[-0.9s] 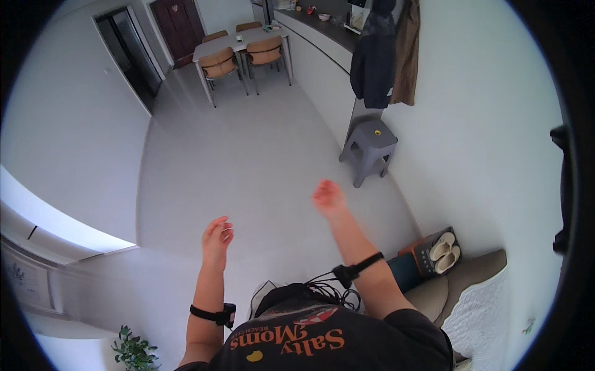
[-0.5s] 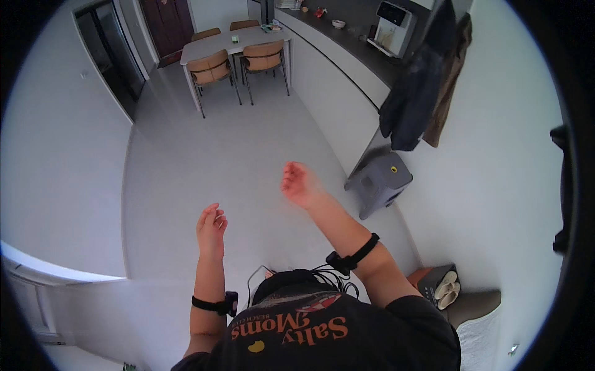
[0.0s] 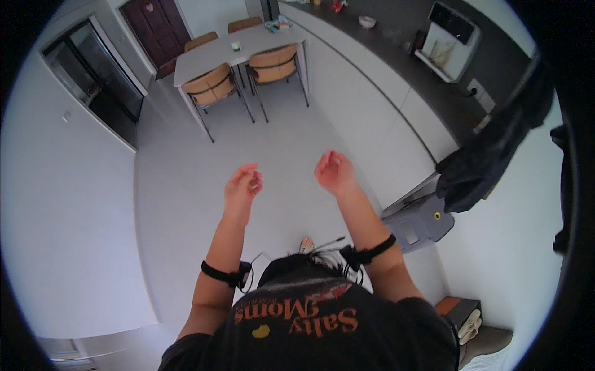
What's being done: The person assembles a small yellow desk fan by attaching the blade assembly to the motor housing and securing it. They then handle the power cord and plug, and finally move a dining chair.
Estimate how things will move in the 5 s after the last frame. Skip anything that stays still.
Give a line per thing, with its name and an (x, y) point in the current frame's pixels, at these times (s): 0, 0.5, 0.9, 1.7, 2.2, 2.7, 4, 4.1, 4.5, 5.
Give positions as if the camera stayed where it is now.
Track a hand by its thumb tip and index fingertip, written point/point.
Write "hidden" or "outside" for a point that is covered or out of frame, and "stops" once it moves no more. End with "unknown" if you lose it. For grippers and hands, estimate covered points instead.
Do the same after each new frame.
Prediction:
tan dining chair: (273, 67) (273, 67) (273, 67) (282, 83) (281, 86) (294, 102) (289, 160) (290, 159) (292, 144) (268, 126)
left hand: (250, 171)/(254, 166) (211, 96)/(215, 95) (239, 65)/(242, 67) (254, 85)/(253, 94) (252, 93)/(249, 102) (257, 109)/(255, 114) (264, 150)/(264, 151) (265, 149)/(265, 149) (240, 138)/(241, 144) (152, 161)/(155, 165)
right hand: (329, 152)/(329, 152) (288, 72)/(286, 71) (307, 59)/(305, 58) (304, 72)/(312, 78) (310, 80)/(315, 84) (325, 103)/(329, 108) (298, 201)/(301, 207) (301, 202)/(307, 209) (302, 156)/(314, 151) (206, 123)/(209, 122)

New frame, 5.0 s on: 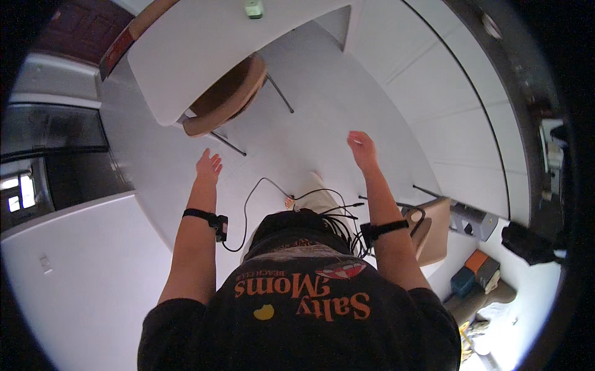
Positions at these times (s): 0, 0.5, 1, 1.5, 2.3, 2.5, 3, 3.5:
tan dining chair: (226, 97) (250, 138) (260, 151) (300, 158) (322, 151) (324, 143) (322, 145) (325, 130)
left hand: (209, 150)/(212, 152) (207, 169)/(211, 172) (220, 177)/(224, 182) (251, 165)/(246, 169) (285, 134)/(280, 138) (289, 131)/(286, 133) (286, 139)/(281, 140) (210, 117)/(210, 118)
right hand: (351, 140)/(352, 135) (277, 100)/(293, 97) (290, 119)/(300, 120) (340, 172)/(343, 175) (347, 194)/(347, 200) (343, 189)/(343, 194) (335, 194)/(338, 201) (302, 124)/(307, 124)

